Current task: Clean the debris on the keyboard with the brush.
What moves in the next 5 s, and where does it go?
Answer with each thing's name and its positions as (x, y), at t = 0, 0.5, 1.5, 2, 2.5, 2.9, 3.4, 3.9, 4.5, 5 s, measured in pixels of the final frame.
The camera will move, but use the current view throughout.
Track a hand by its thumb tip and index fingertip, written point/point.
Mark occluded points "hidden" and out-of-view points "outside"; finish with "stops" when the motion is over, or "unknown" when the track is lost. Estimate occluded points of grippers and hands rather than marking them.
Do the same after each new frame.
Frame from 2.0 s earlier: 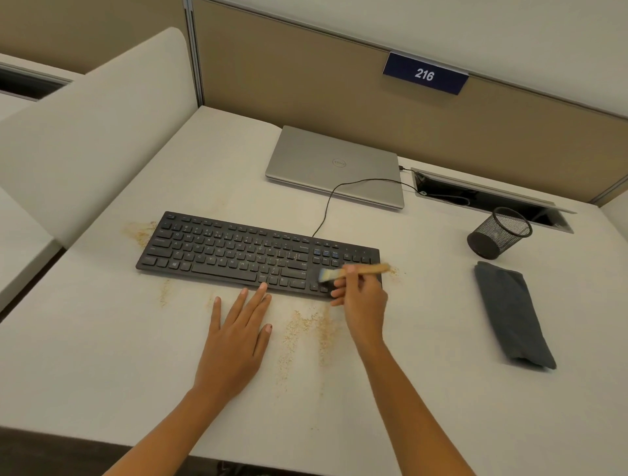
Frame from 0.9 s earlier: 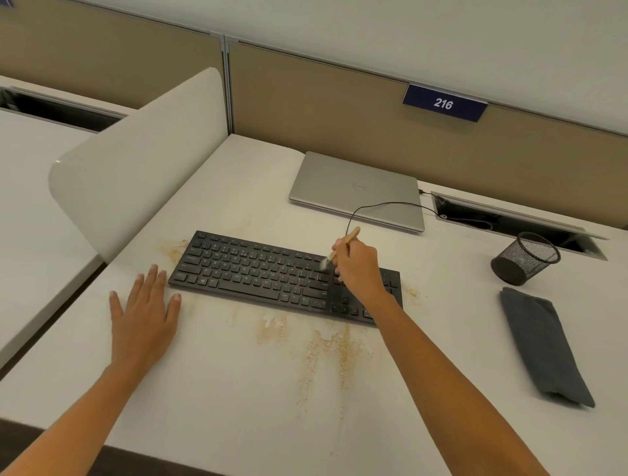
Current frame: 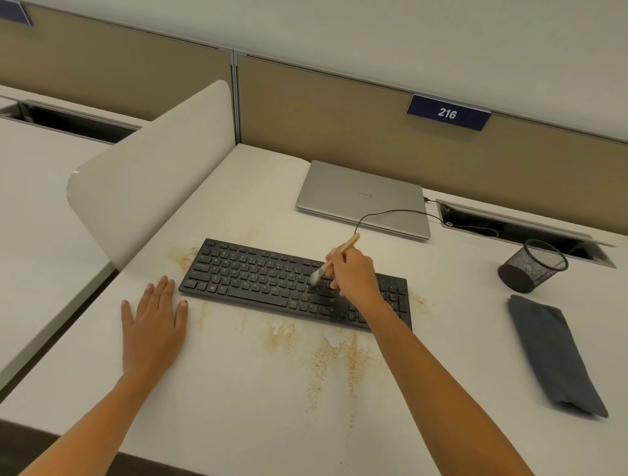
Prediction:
wooden-handled paintbrush: (335, 259) (325, 277) (318, 273) (334, 281) (343, 312) (319, 316) (354, 325) (219, 288) (363, 293) (294, 285)
right hand: (335, 252)/(327, 267) (326, 267)/(319, 282) (319, 269)/(312, 282) (339, 272)/(332, 286) (345, 301)/(333, 314) (314, 313)/(305, 320) (349, 320)/(335, 321) (217, 285)/(208, 288) (366, 287)/(353, 291) (288, 282)/(278, 284)

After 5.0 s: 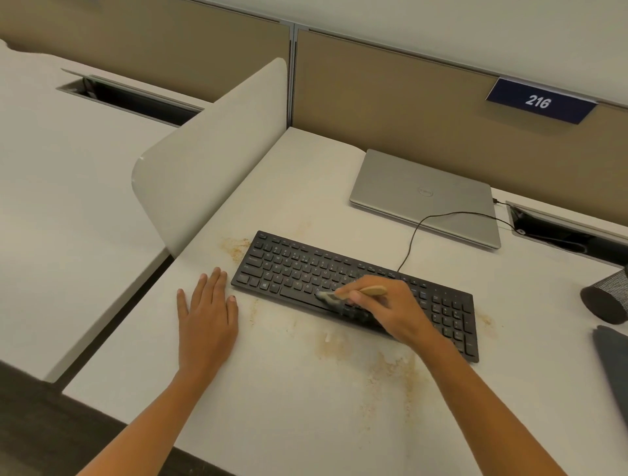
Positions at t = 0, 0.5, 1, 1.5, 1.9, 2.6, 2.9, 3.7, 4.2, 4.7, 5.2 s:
wooden-handled paintbrush: (351, 293) (258, 246) (423, 291) (276, 257) (322, 237) (371, 294) (371, 294) (377, 299) (379, 314) (371, 287) (363, 261)
right hand: (346, 290)/(334, 291) (262, 247)/(253, 242) (422, 280)/(413, 289) (275, 254)/(268, 255) (325, 225)/(315, 235) (377, 276)/(365, 296) (375, 276)/(363, 296) (383, 285)/(371, 309) (387, 297)/(376, 325) (374, 281)/(358, 287) (360, 249)/(355, 265)

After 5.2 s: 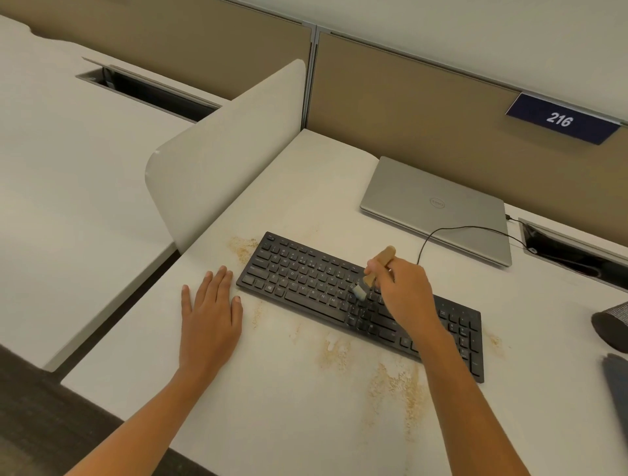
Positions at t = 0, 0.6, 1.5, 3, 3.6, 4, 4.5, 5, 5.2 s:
wooden-handled paintbrush: (374, 272) (297, 246) (376, 278) (360, 288) (355, 289) (349, 303) (330, 283) (347, 279) (336, 274)
right hand: (372, 259)/(365, 275) (292, 240)/(284, 246) (372, 268)/(364, 279) (364, 269)/(350, 293) (359, 276)/(344, 293) (352, 277)/(342, 304) (329, 276)/(320, 291) (344, 262)/(343, 288) (336, 262)/(332, 286)

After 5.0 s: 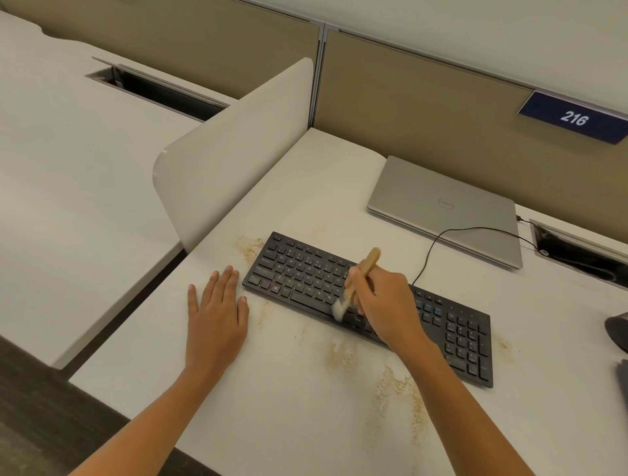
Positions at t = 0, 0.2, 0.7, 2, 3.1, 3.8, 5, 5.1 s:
wooden-handled paintbrush: (356, 283) (345, 277) (348, 279) (378, 287) (423, 334) (390, 315) (410, 301) (363, 284)
right hand: (353, 265)/(351, 291) (345, 265)/(340, 289) (351, 267)/(340, 284) (375, 281)/(374, 304) (427, 327)/(407, 335) (387, 310)/(370, 313) (399, 291)/(385, 301) (361, 277)/(348, 287)

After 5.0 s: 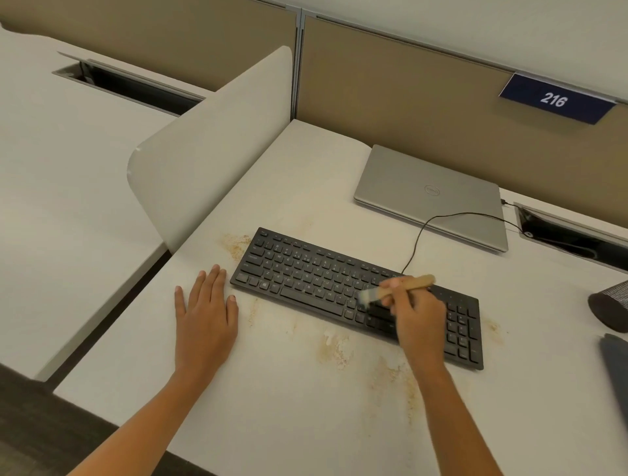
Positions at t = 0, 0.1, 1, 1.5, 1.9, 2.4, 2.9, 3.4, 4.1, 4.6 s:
wooden-handled paintbrush: (396, 289) (350, 274) (431, 284) (270, 244) (283, 233) (270, 261) (288, 248) (280, 268) (297, 262) (347, 258)
right hand: (386, 279)/(372, 289) (347, 268)/(334, 278) (427, 273)/(416, 281) (265, 243)/(258, 246) (283, 228)/(274, 247) (273, 245)/(271, 268) (290, 240)/(280, 256) (289, 246)/(278, 265) (301, 246)/(290, 267) (345, 252)/(331, 273)

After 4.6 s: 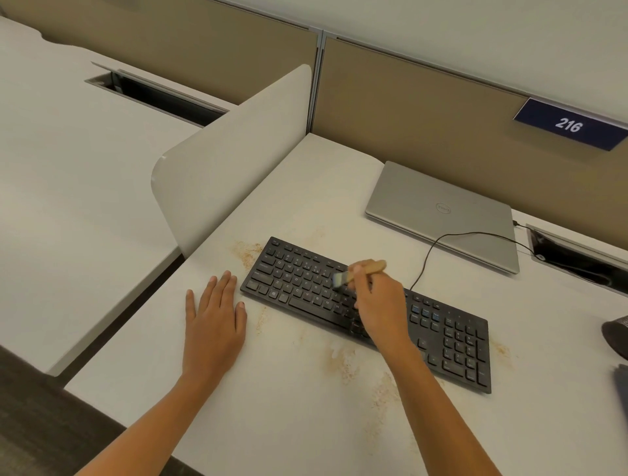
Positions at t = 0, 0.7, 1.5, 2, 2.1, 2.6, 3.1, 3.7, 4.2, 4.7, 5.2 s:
wooden-handled paintbrush: (359, 273) (412, 313) (367, 294) (333, 289) (342, 275) (331, 293) (440, 304) (271, 247) (442, 305) (273, 239) (403, 276)
right hand: (358, 267)/(343, 287) (411, 309)/(394, 323) (368, 288)/(353, 292) (337, 270)/(328, 293) (342, 263)/(332, 282) (341, 274)/(329, 292) (446, 297)/(428, 298) (271, 242)/(263, 242) (436, 294)/(427, 297) (274, 231)/(267, 238) (411, 268)/(401, 282)

